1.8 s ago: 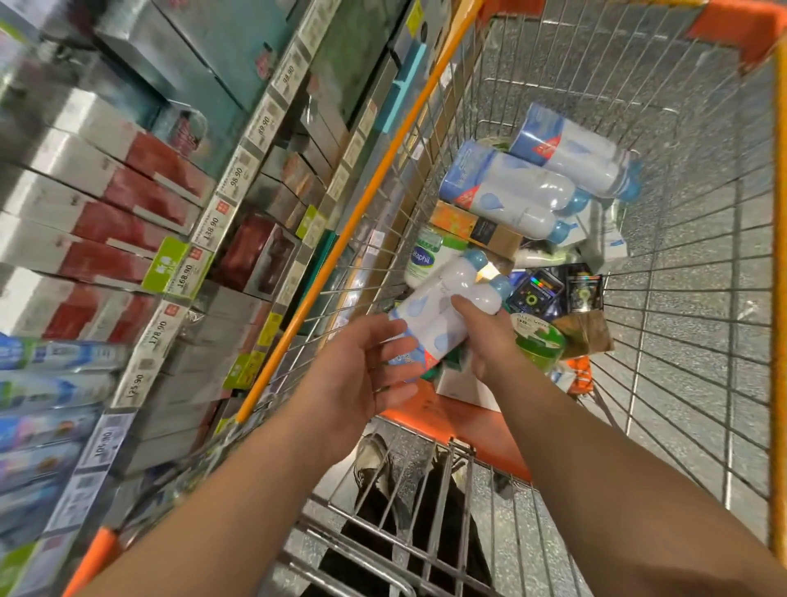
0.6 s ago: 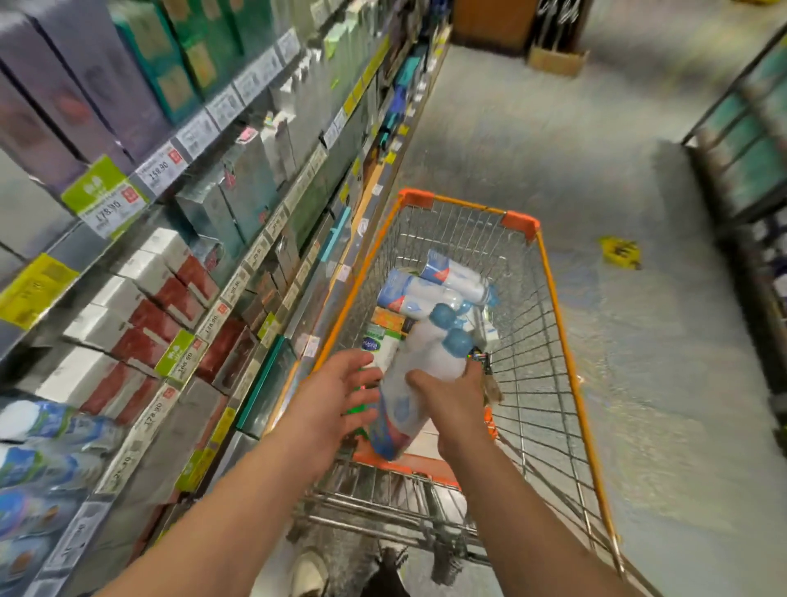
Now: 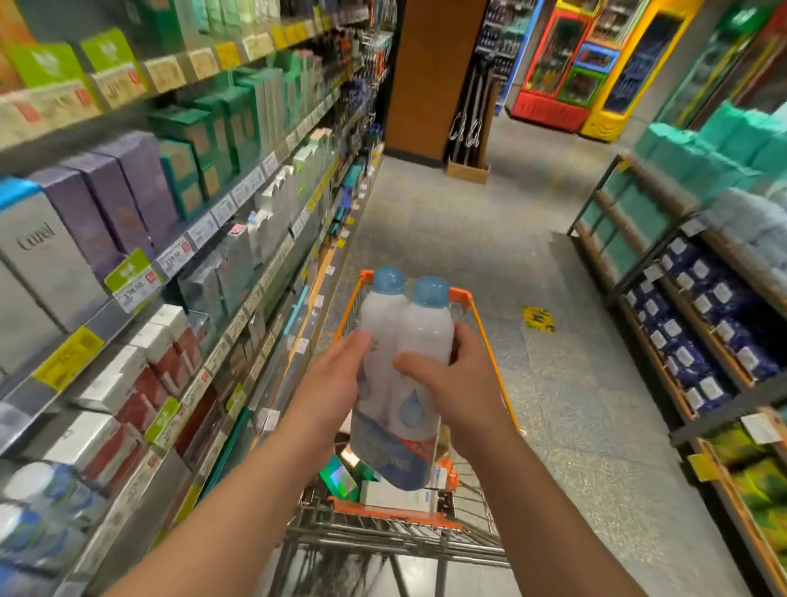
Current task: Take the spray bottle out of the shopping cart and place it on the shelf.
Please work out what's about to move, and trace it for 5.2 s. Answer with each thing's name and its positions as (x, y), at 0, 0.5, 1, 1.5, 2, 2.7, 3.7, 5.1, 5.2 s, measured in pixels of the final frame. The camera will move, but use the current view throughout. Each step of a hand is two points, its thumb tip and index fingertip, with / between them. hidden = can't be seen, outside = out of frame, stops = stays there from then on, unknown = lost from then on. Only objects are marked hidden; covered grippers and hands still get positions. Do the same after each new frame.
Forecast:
twin pack of white spray bottles with blue caps: (401, 375) (411, 371) (366, 454) outside hidden hidden hidden hidden hidden
left hand: (367, 327)/(380, 336) (399, 327)/(388, 318) (387, 444)/(314, 404) unknown
right hand: (395, 367)/(417, 332) (425, 338)/(416, 299) (427, 356)/(344, 345) outside unknown

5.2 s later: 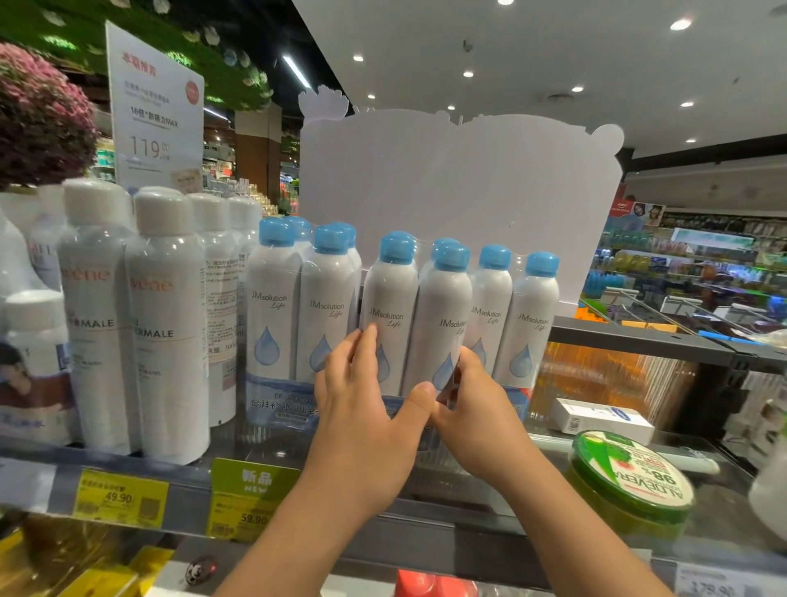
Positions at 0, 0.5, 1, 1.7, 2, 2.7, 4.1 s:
twin pack of white spray bottles with blue caps: (412, 338) (411, 336) (428, 347) stops
left hand: (423, 378)/(369, 310) (421, 368)/(374, 310) (415, 398)/(393, 332) (544, 585)/(568, 471) outside unknown
right hand: (413, 395)/(424, 358) (414, 391)/(420, 344) (441, 384)/(471, 350) outside unknown

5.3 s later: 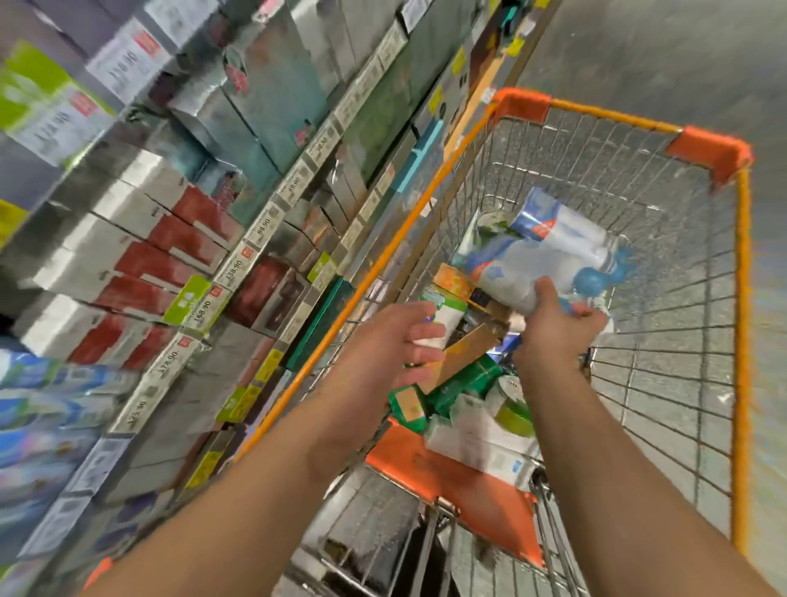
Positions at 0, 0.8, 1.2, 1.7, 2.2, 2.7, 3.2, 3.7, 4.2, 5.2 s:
twin pack of white spray bottles with blue caps: (536, 272) outside hidden hidden hidden hidden hidden hidden hidden hidden

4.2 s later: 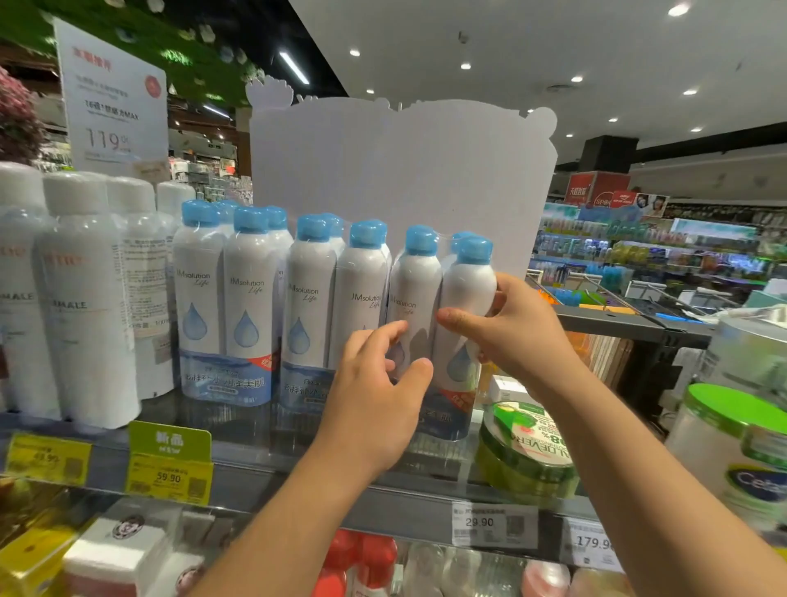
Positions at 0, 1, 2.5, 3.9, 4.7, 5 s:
left hand: (420, 353)/(407, 314) (411, 378)/(400, 342) unknown
right hand: (432, 308)/(457, 292) (473, 332)/(504, 307) unknown

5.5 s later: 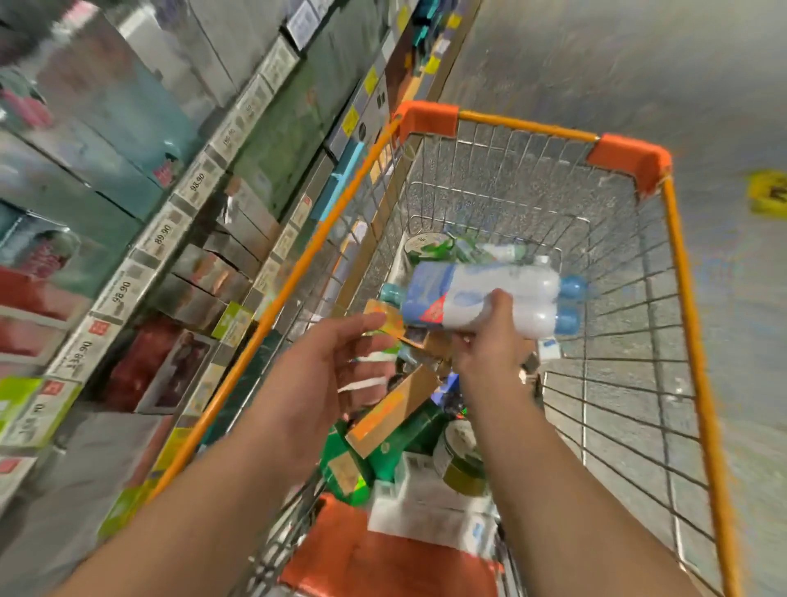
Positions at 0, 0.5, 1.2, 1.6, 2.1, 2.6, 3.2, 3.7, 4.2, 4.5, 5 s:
twin pack of white spray bottles with blue caps: (489, 298) (424, 405) hidden hidden hidden hidden hidden hidden hidden hidden hidden
left hand: (361, 326)/(389, 326) (98, 415)/(186, 405) unknown
right hand: (488, 289)/(505, 305) (429, 356)/(484, 348) unknown

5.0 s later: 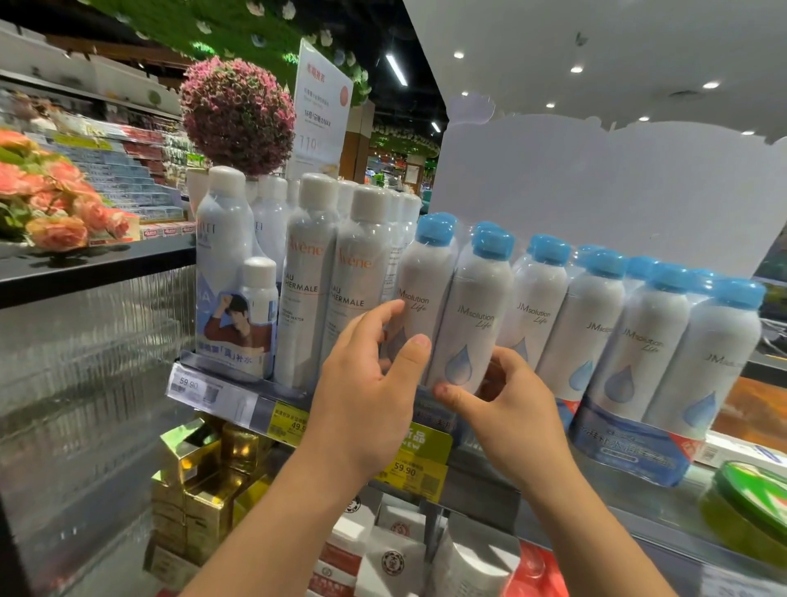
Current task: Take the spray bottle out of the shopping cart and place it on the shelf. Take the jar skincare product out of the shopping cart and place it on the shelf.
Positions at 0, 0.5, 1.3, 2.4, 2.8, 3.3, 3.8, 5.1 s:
left hand: (415, 330)/(404, 290) (415, 343)/(406, 302) (579, 500)/(590, 443) unknown
right hand: (436, 387)/(463, 357) (442, 381)/(474, 350) outside/(721, 576) unknown

